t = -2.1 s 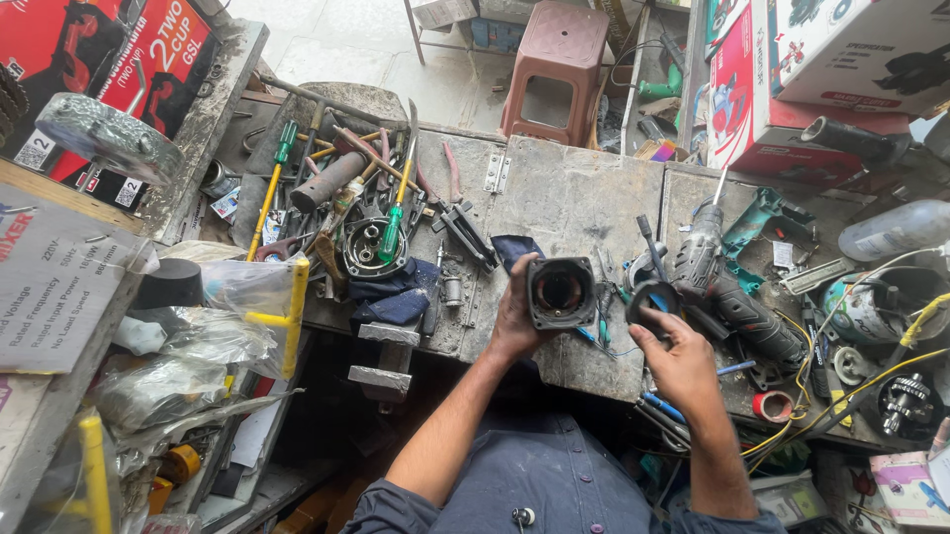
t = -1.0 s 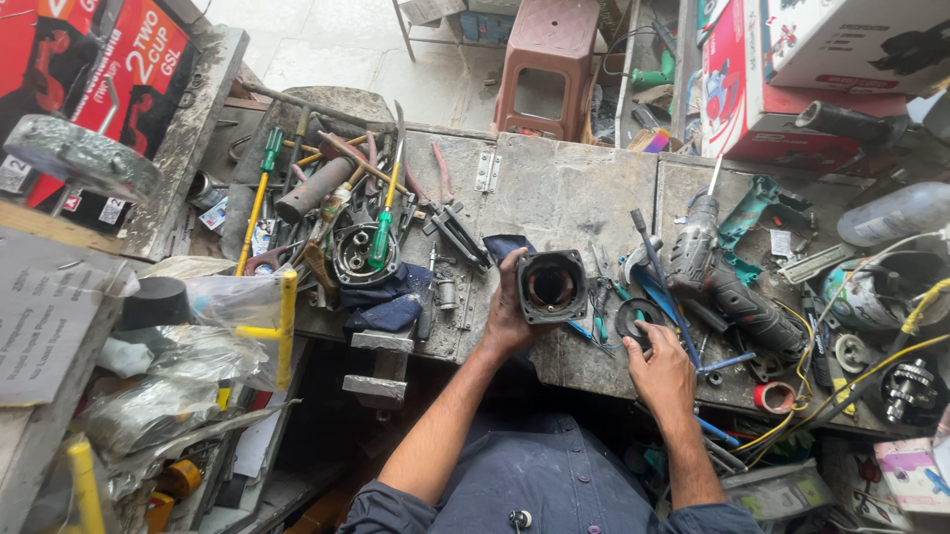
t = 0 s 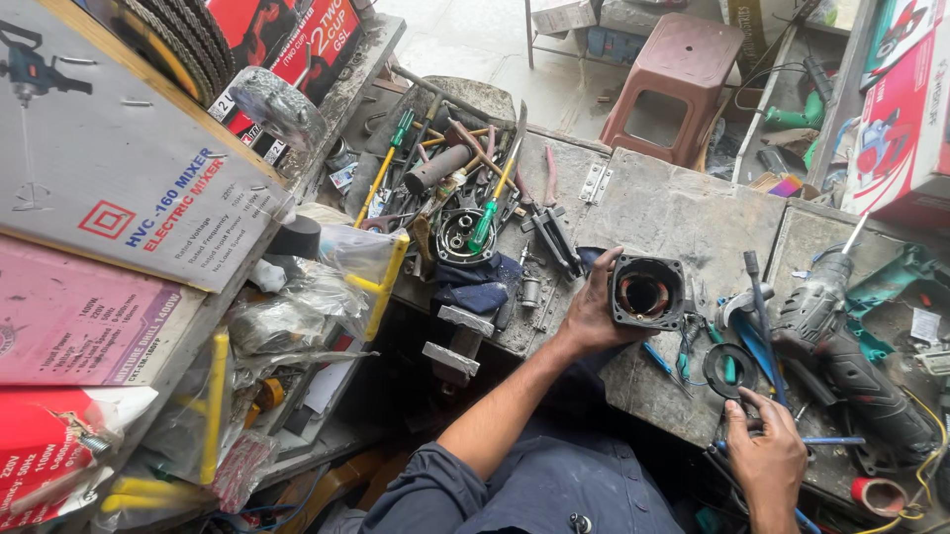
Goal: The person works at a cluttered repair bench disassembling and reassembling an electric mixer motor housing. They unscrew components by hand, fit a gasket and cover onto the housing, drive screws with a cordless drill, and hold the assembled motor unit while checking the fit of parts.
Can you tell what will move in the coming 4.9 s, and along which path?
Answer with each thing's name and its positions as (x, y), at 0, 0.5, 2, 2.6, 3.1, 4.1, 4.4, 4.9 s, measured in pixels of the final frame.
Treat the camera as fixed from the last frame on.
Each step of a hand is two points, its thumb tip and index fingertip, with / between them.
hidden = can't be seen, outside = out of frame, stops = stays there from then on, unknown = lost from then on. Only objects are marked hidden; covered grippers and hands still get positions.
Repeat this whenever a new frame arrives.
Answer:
green-handled screwdriver with yellow shaft: (496, 193) (496, 193) (536, 242) (650, 279) (646, 291) (646, 277) (648, 266) (662, 244)
left hand: (655, 334)/(618, 247) (600, 323)/(587, 248) (484, 206)/(494, 191) (641, 257)/(661, 266) (662, 293)/(666, 293) (658, 273)/(663, 280) (660, 259)/(666, 272) (670, 236)/(674, 253)
right hand: (730, 403)/(743, 390) (621, 326)/(691, 264) (600, 328)/(695, 272) (602, 332)/(696, 276) (604, 324)/(695, 274) (604, 328)/(693, 278) (605, 325)/(695, 276) (598, 333)/(693, 279)

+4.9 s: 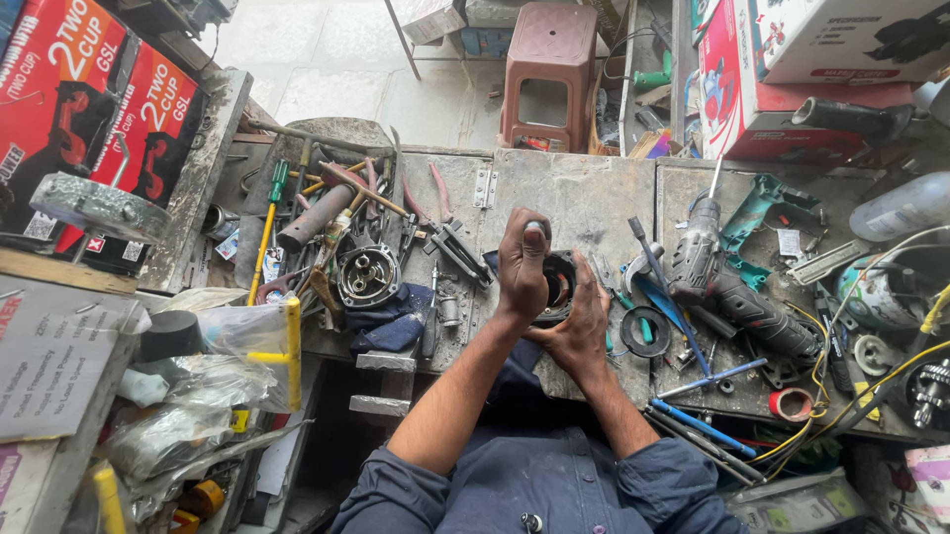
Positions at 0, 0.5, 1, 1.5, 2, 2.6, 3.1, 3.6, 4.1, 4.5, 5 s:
black motor housing with copper windings: (554, 288) (554, 293) (553, 326) (555, 320) (550, 318) (545, 313) (545, 316) (550, 314) (545, 311) (544, 313) (550, 302)
green-handled screwdriver with yellow shaft: (537, 233) (531, 279) (521, 313) hidden hidden (523, 375) (529, 379) (534, 367) (539, 357) (542, 349) (506, 323)
left hand: (531, 228)/(547, 240) (517, 251)/(539, 263) (509, 292)/(532, 310) (524, 318)/(535, 325) (526, 347)/(537, 341) (526, 387)/(541, 372) (530, 407)/(543, 386) (530, 336)/(536, 339) (546, 381)/(551, 368) (571, 422)/(570, 400) (467, 355)/(492, 358)
right hand: (512, 328)/(577, 255) (520, 336)/(588, 262) (516, 363)/(581, 307) (519, 354)/(583, 304) (514, 355)/(580, 304) (527, 346)/(581, 298) (522, 354)/(583, 302) (518, 352)/(581, 301) (527, 346)/(581, 301) (509, 350)/(578, 300) (516, 338)/(588, 280)

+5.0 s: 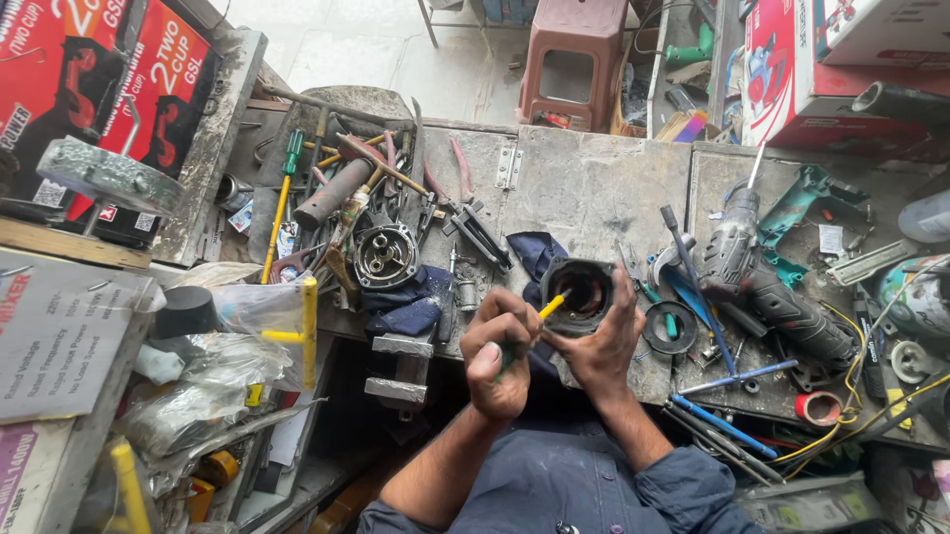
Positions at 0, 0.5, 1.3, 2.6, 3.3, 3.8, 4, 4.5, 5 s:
green-handled screwdriver with yellow shaft: (536, 319) (526, 311) (508, 299) (519, 293) stops
grey electric drill: (748, 271) (748, 271) (748, 271) (748, 271) (748, 271) (745, 271) (744, 267) (805, 263) (824, 294)
left hand: (495, 352)/(518, 353) (546, 313)/(558, 312) (455, 302)/(492, 319) (516, 329)/(506, 312) (589, 330)/(529, 238) (594, 309)/(571, 258) (594, 304)/(570, 260) (593, 306)/(560, 261) (590, 307)/(557, 260)
right hand: (538, 329)/(620, 273) (539, 323)/(614, 268) (537, 324)/(621, 264) (540, 315)/(616, 252) (665, 287)/(720, 237) (726, 292)/(766, 228) (725, 292)/(762, 223) (759, 293)/(780, 232) (790, 375)/(745, 288)

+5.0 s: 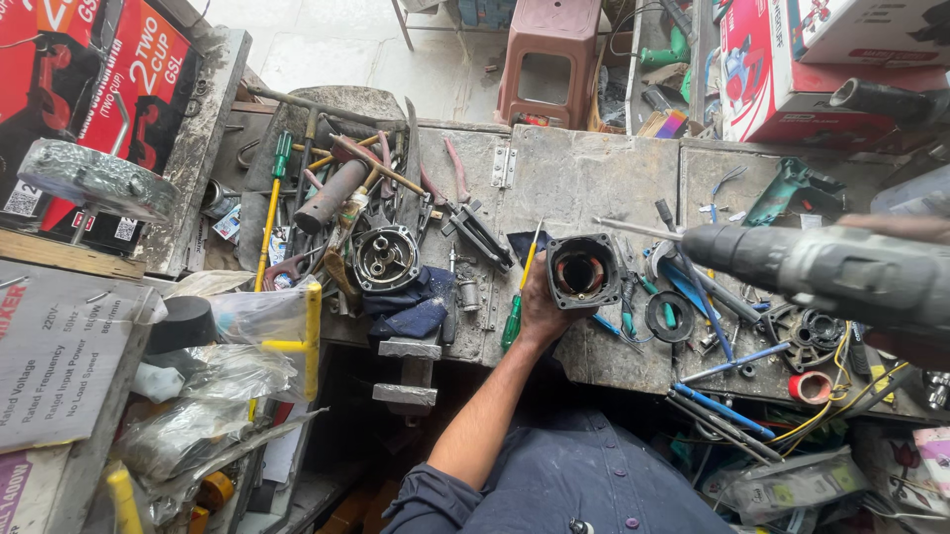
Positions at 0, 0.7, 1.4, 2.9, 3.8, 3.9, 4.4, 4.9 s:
grey electric drill: (839, 271) (792, 325) (793, 324) (729, 241) (698, 217) stops
right hand: (811, 350)/(759, 270) (791, 376)/(733, 275) (793, 383)/(733, 274) (755, 314)/(663, 262) (721, 273)/(652, 230) (719, 271)/(654, 228) (719, 272)/(655, 223) (713, 274)/(647, 229)

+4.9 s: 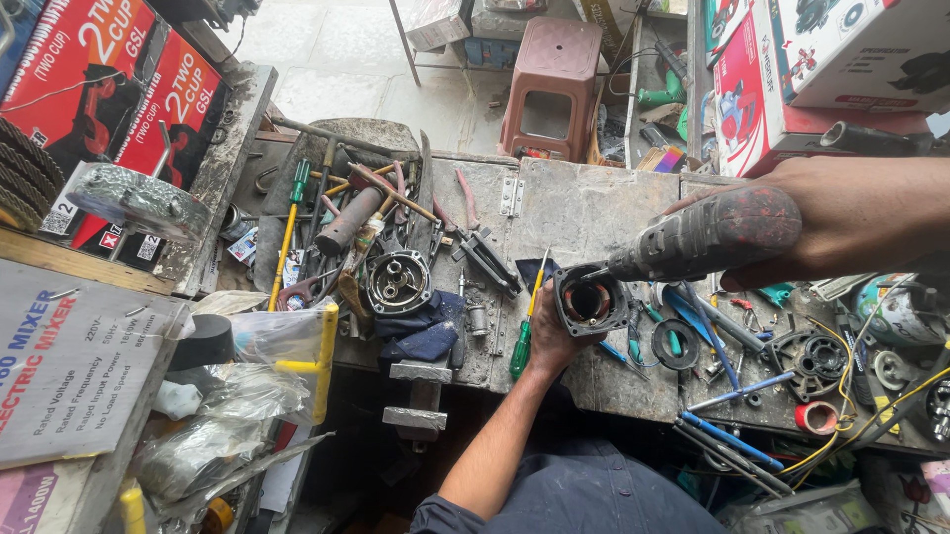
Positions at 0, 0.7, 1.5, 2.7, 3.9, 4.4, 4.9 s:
grey electric drill: (708, 236) (659, 230) (652, 214) (686, 223) (748, 308) (746, 309) (757, 315)
left hand: (608, 323)/(577, 279) (608, 316)/(580, 279) (609, 314)/(577, 276) (619, 324)/(587, 277) (630, 343)/(581, 261) (628, 342)/(582, 264) (620, 336)/(583, 266)
right hand: (725, 294)/(659, 251) (693, 273)/(647, 257) (686, 266)/(626, 243) (724, 281)/(654, 255) (752, 334)/(746, 265) (766, 338)/(749, 272) (588, 291)/(597, 281)

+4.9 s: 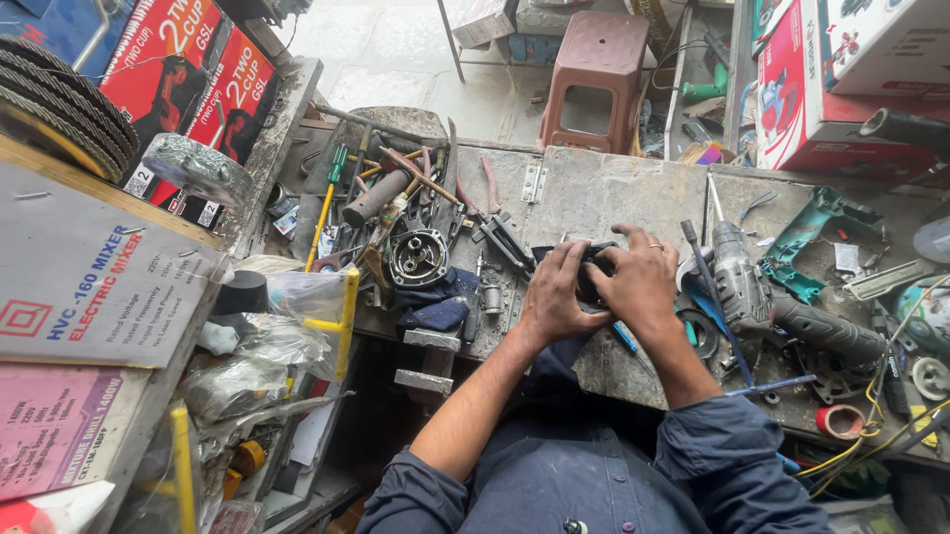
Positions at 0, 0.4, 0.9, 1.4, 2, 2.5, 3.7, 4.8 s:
long metal screw: hidden hidden (624, 257) (616, 280) hidden hidden (620, 340) hidden
right hand: (589, 267)/(600, 258) (594, 255)/(604, 249) (653, 244)/(643, 244) (594, 302)/(616, 283) (601, 303)/(612, 299) (596, 300)/(615, 293) (615, 351)/(625, 345) (609, 341)/(612, 320)

